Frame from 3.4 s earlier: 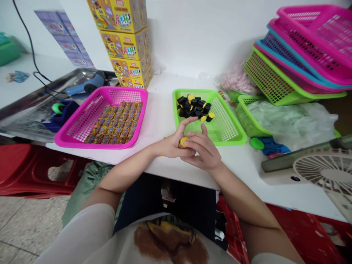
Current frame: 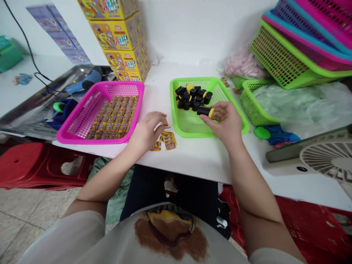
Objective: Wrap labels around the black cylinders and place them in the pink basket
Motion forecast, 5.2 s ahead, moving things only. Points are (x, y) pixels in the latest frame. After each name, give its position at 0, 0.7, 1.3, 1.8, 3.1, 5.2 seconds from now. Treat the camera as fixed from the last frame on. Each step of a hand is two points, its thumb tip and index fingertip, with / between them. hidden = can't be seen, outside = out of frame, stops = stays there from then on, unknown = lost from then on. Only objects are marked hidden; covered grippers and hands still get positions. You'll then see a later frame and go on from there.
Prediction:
black cylinder with yellow cap: (205, 111) (207, 111) (202, 118) (193, 125) (182, 131) hidden
yellow printed label sleeve: (161, 129) (186, 121) (189, 124) (185, 127) (181, 133) hidden
left hand: (167, 126)/(167, 126) (190, 124)/(187, 109) (191, 130)/(190, 102) (193, 136)/(188, 100) (194, 140)/(190, 109) unknown
right hand: (199, 117)/(210, 107) (204, 116)/(213, 105) (202, 117)/(203, 112) (191, 133)/(195, 121) (178, 140)/(178, 124) (194, 101)/(191, 97)

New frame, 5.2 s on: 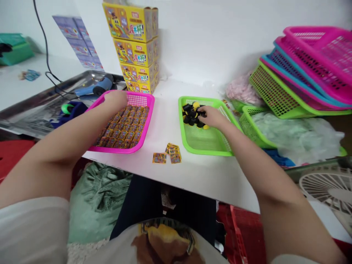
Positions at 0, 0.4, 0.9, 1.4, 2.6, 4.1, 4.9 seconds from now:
black cylinder with yellow cap: hidden (193, 115) (213, 125) (229, 125) (203, 135) (193, 145) (180, 147)
yellow printed label sleeve: hidden hidden hidden (201, 134) (196, 138) (191, 149) (173, 150)
right hand: (200, 118)/(196, 113) (193, 120)/(191, 117) (209, 129)/(216, 120) (233, 128)/(234, 120) (200, 144)/(209, 131) (190, 153)/(190, 144) (192, 152)/(196, 142)

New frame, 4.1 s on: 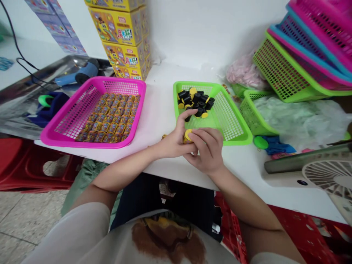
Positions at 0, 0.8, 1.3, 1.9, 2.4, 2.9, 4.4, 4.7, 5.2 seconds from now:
black cylinder with yellow cap: (188, 136) (173, 139) hidden hidden hidden hidden hidden hidden hidden
black cylinder with yellow cap: hidden hidden hidden hidden (202, 120) (210, 128) (208, 126) (222, 121) (212, 127)
yellow printed label sleeve: (186, 140) (166, 143) hidden hidden hidden hidden hidden hidden hidden
yellow printed label sleeve: hidden hidden hidden hidden hidden hidden (170, 132) (201, 121) (197, 132)
left hand: (202, 149)/(199, 112) (188, 148)/(178, 134) (127, 135)/(126, 133) (163, 141)/(167, 140) (168, 151)/(168, 140) (165, 143)/(164, 138) (170, 130)/(171, 119) (195, 124)/(201, 112) (193, 131)/(197, 121)
right hand: (185, 145)/(185, 136) (188, 144)/(191, 132) (207, 123)/(211, 111) (186, 119)/(186, 123) (195, 122)/(191, 116) (205, 130)/(205, 123) (206, 129)/(208, 124) (229, 120)/(229, 127) (217, 127)/(221, 132)

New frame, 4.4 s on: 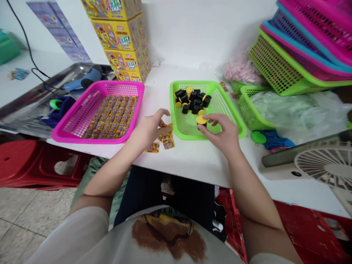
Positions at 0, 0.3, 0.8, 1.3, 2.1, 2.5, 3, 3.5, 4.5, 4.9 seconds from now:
black cylinder with yellow cap: (202, 122) (213, 116) (204, 121) (193, 127) (193, 131) (187, 137) (185, 140) (163, 131) hidden hidden
yellow printed label sleeve: (167, 129) (195, 117) (191, 127) (184, 128) (189, 137) (184, 141) (173, 139) (160, 136) hidden hidden
left hand: (167, 127)/(168, 117) (190, 120)/(195, 108) (187, 126)/(191, 117) (191, 136)/(185, 115) (194, 139)/(186, 109) (199, 149)/(197, 126) (200, 152)/(193, 125) (173, 136)/(160, 126) (159, 138)/(160, 134) (166, 146)/(166, 139)
right hand: (200, 124)/(202, 119) (219, 114)/(222, 121) (208, 121)/(214, 126) (193, 133)/(202, 134) (192, 145)/(192, 130) (183, 147)/(185, 136) (188, 146)/(180, 147) (189, 139)/(199, 125) (187, 114)/(182, 114) (189, 115)/(188, 107)

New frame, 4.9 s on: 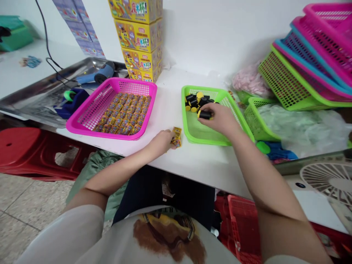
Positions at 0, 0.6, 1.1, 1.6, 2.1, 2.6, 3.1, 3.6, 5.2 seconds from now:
black cylinder with yellow cap: (205, 114) (216, 124) (213, 127) (222, 123) (225, 126) (225, 125) (218, 130) (207, 133) (193, 146)
yellow printed label sleeve: hidden hidden hidden (191, 119) (205, 130) (202, 130) (203, 133) (197, 135) hidden
left hand: (172, 147)/(173, 140) (171, 137)/(170, 131) (165, 133)/(171, 126) (186, 123)/(187, 110) (203, 132)/(205, 123) (205, 131)/(200, 131) (203, 132)/(204, 131) (206, 144)/(202, 133) (207, 160)/(206, 135)
right hand: (198, 119)/(198, 111) (208, 128)/(213, 119) (207, 130)/(209, 121) (218, 121)/(222, 116) (234, 123)/(238, 125) (231, 124)/(236, 125) (227, 125)/(227, 128) (205, 139)/(211, 129) (190, 155)/(190, 149)

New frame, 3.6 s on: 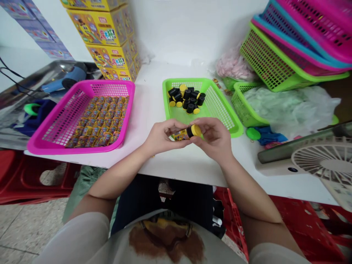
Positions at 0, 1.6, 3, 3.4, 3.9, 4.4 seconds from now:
black cylinder with yellow cap: (191, 131) (179, 148) hidden hidden hidden hidden
black cylinder with yellow cap: hidden hidden (185, 111) (195, 120) (205, 122) (206, 123)
left hand: (192, 144)/(187, 132) (193, 163)/(189, 134) (159, 142)/(159, 138) (154, 141)/(155, 136) (154, 138)/(152, 141) (173, 121)/(173, 104)
right hand: (189, 140)/(195, 126) (179, 156)/(177, 151) (187, 125)/(184, 118) (186, 119)/(191, 114) (197, 123)/(209, 117) (205, 118)/(215, 119)

